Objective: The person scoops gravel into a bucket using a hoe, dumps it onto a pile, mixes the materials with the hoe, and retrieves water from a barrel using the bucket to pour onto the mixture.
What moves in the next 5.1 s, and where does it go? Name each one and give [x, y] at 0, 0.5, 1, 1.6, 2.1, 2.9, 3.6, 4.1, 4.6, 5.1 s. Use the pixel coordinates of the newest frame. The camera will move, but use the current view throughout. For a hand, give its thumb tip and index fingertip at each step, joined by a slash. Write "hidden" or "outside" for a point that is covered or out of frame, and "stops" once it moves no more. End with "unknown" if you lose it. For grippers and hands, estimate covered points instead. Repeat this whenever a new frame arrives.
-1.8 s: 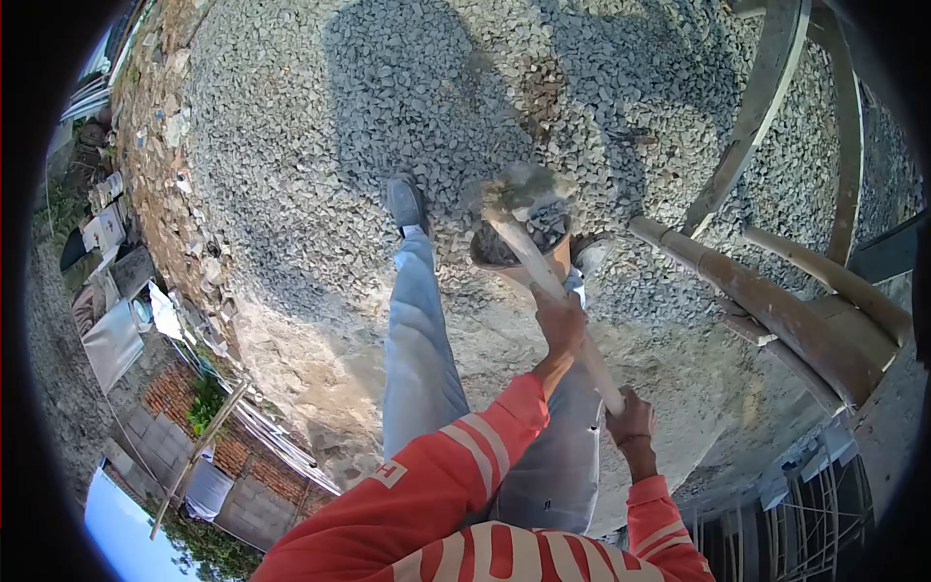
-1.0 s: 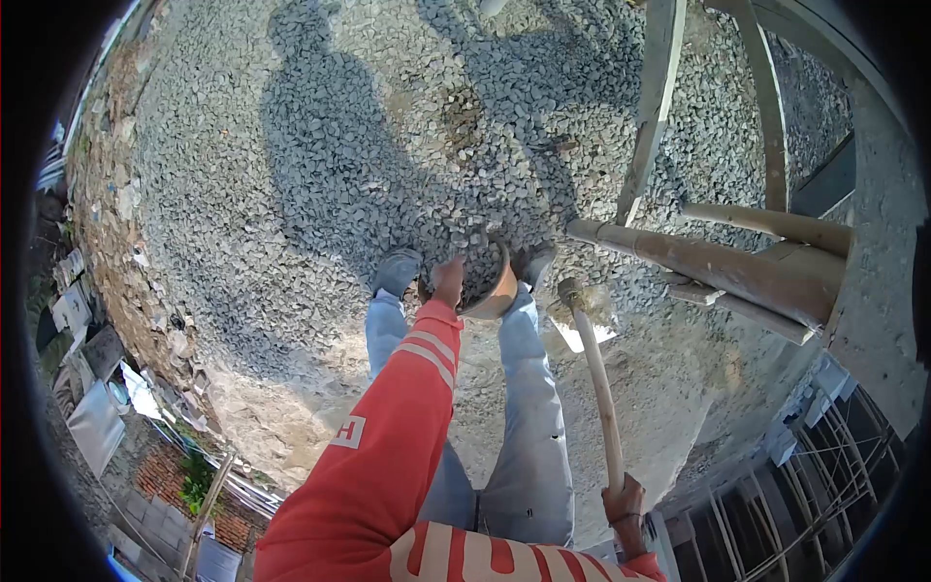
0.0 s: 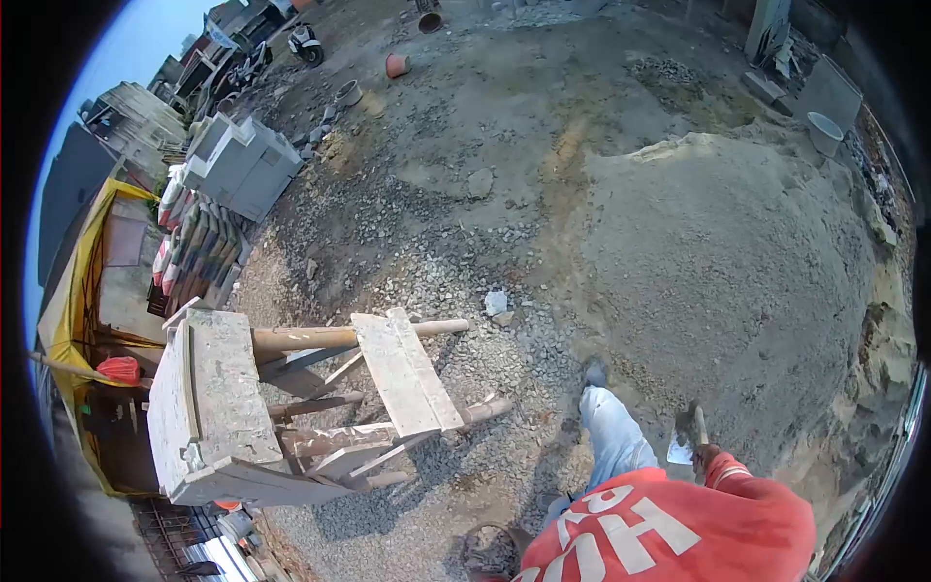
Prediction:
hoe with wooden handle: [698, 428] [672, 235] [632, 60] [654, 33] [669, 61] [677, 46] [682, 36] [682, 36] [661, 90] [672, 37]
orange bucket with wire handle: [492, 553] [493, 368] [491, 181] [524, 64] [593, 16] [668, 23] [686, 42] [684, 30] [645, 27] [620, 35]
left hand: [463, 493]/[469, 500] [480, 348]/[483, 355] [469, 185]/[472, 188] [506, 57]/[508, 59] [579, 7]/[576, 5] outside [676, 32]/[677, 37] [660, 9]/[662, 12] [642, 24]/[639, 23] [613, 33]/[611, 35]
right hand: [693, 449]/[693, 454] [670, 303]/[670, 305] [636, 120]/[637, 122] [645, 63]/[643, 63] [654, 80]/[654, 80] [675, 63]/[667, 67] [705, 51]/[700, 57] [688, 56]/[690, 68] [636, 80]/[634, 86] [657, 28]/[661, 28]

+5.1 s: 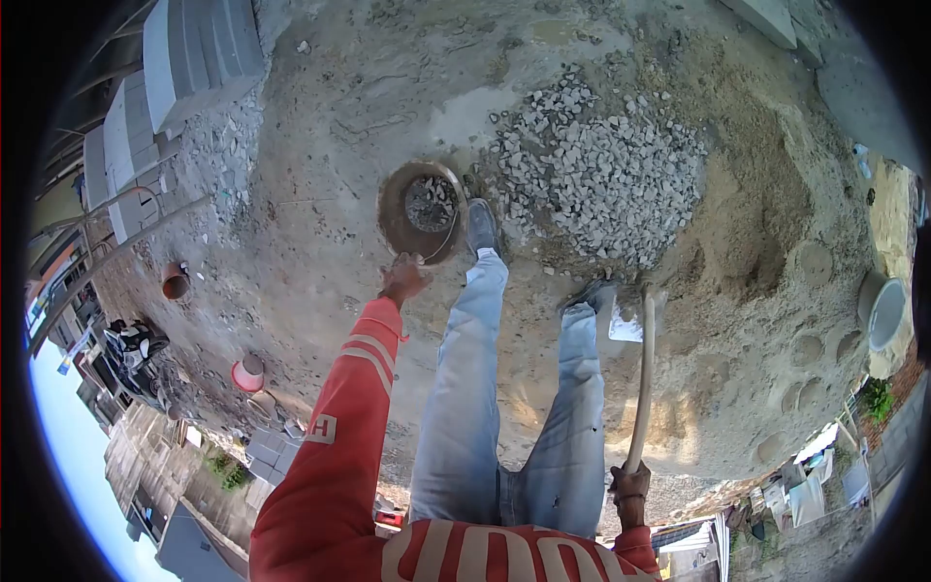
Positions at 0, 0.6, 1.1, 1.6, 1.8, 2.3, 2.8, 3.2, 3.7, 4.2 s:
hoe with wooden handle: [646, 375] [588, 225] [490, 223] [738, 306] [876, 369] [772, 335] [815, 356] [633, 304] [498, 284] [424, 150]
orange bucket with wire handle: [422, 212] [432, 214] [412, 180] [511, 174] [587, 171] [616, 161] [648, 173] [436, 200] [364, 215] [364, 219]
left hand: [429, 280]/[414, 256] [436, 262]/[437, 242] [421, 211]/[408, 190] [470, 191]/[470, 183] [573, 205]/[578, 186] [617, 223]/[620, 189] [630, 216]/[634, 187] [475, 219]/[460, 225] [369, 259]/[353, 248] [445, 130]/[436, 139]
right hand: [612, 469]/[621, 468] [569, 412]/[582, 421] [503, 258]/[504, 265] [660, 367]/[669, 361] [805, 381]/[809, 378] [710, 380]/[713, 365] [733, 399]/[743, 389] [616, 338]/[621, 329] [547, 357]/[557, 354] [489, 221]/[506, 201]

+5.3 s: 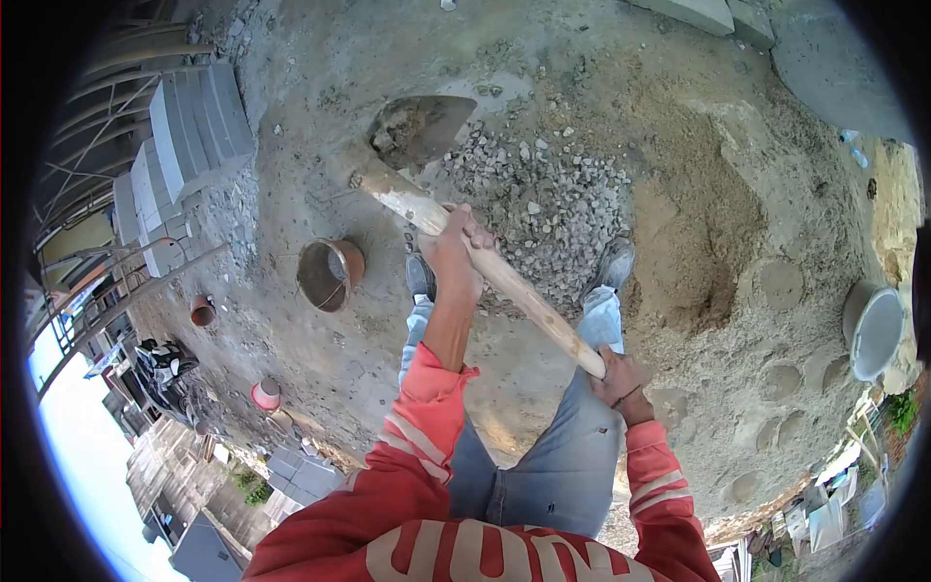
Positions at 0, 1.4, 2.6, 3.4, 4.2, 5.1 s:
hoe with wooden handle: [458, 240] [520, 271] [549, 276] [467, 188] [475, 303] [444, 239]
left hand: [465, 208]/[455, 208] [532, 267]/[522, 261] [565, 265]/[557, 257] [479, 170]/[476, 178] [492, 298]/[489, 301] [460, 227]/[455, 230]
right hand: [593, 371]/[599, 355] [470, 366]/[473, 363] [489, 344]/[484, 335] [482, 300]/[489, 283] [530, 428]/[533, 416] [450, 327]/[464, 315]

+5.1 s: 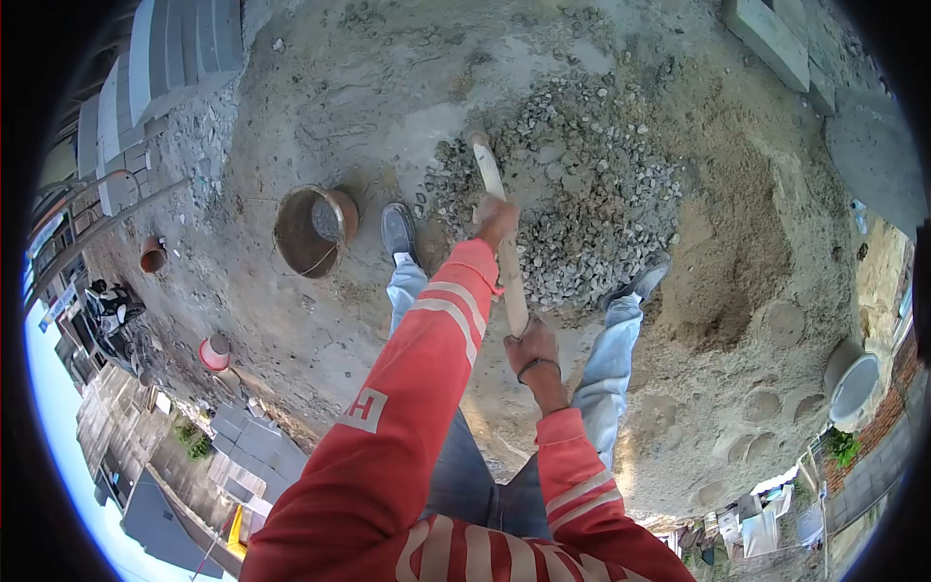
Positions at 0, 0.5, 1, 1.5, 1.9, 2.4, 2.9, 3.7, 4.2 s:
hoe with wooden handle: [500, 218] [522, 290] [538, 327] [677, 223] [665, 287] [564, 309] [618, 171] [611, 96] [589, 145]
left hand: [513, 206]/[503, 206] [530, 254]/[521, 266] [545, 296]/[538, 301] [700, 203]/[684, 182] [677, 269]/[664, 253] [576, 301]/[559, 282] [641, 169]/[633, 159] [627, 85]/[603, 69] [594, 139]/[561, 106]
right hand: [509, 335]/[524, 320] [612, 453]/[618, 434] [599, 466]/[598, 452] [592, 350]/[595, 341] [604, 358]/[607, 361] [483, 443]/[490, 443] [556, 331]/[563, 315] [583, 214]/[587, 201] [567, 266]/[576, 257]

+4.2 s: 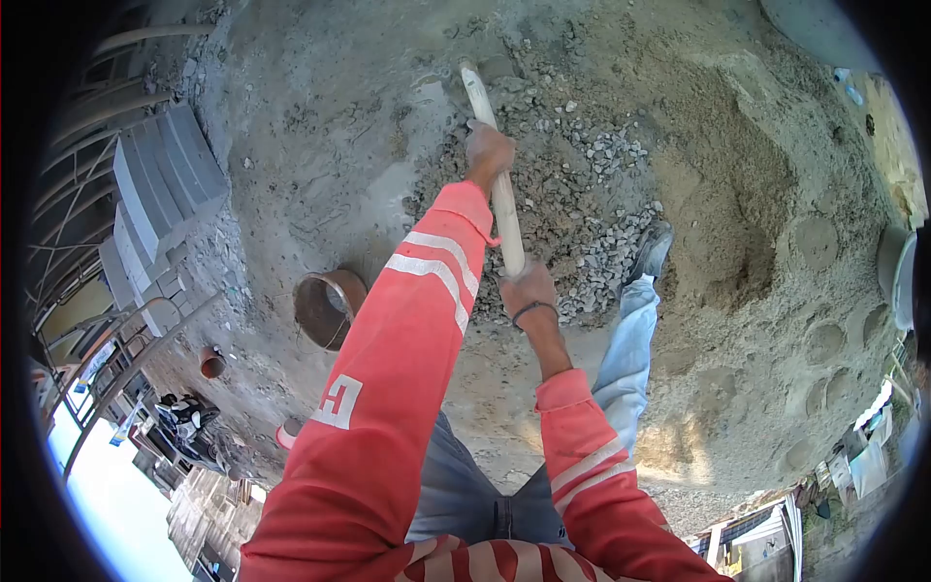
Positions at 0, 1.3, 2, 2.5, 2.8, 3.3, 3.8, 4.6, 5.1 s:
hoe with wooden handle: [493, 153] [519, 327] [350, 241] [446, 302] [495, 328] [516, 274] [691, 217] [490, 336] [456, 382]
left hand: [506, 142]/[467, 127] [520, 289]/[517, 298] [355, 220]/[349, 224] [461, 264]/[459, 271] [483, 294]/[479, 307] [514, 229]/[511, 241] [665, 347]/[655, 348] [404, 420]/[402, 403] [353, 438]/[355, 421]
right hand: [505, 278]/[517, 265] [592, 461]/[594, 448] [398, 318]/[406, 299] [473, 410]/[487, 394] [641, 423]/[644, 408] [564, 406]/[569, 393] [683, 193]/[687, 195] [503, 312]/[498, 314] [419, 374]/[426, 378]

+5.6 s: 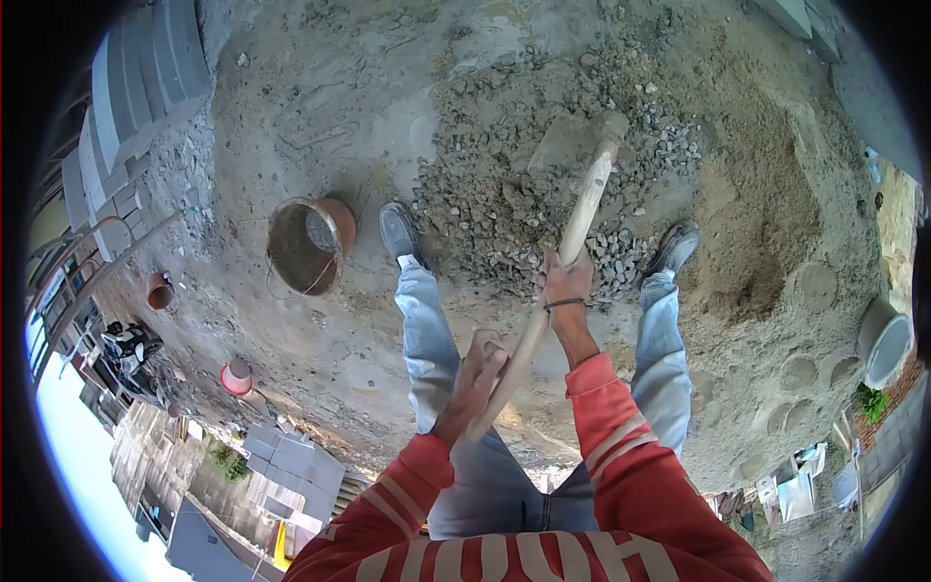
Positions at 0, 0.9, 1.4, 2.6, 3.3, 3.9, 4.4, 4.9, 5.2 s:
hoe with wooden handle: [567, 255] [662, 114] [556, 279] [564, 317] [433, 176] [516, 286] [579, 269] [572, 206] [531, 293]
left hand: [504, 350]/[502, 341] [663, 91]/[650, 90] [571, 271]/[557, 265] [552, 281]/[545, 288] [432, 137]/[423, 140] [533, 260]/[530, 263] [582, 223]/[571, 233] [576, 183]/[560, 181] [540, 270]/[528, 273]
right hand: [546, 252]/[557, 250] [640, 237]/[652, 227] [557, 435]/[570, 411] [701, 418]/[701, 400] [515, 314]/[518, 286] [541, 401]/[560, 388] [699, 389]/[705, 364] [581, 355]/[589, 335] [553, 433]/[559, 414]

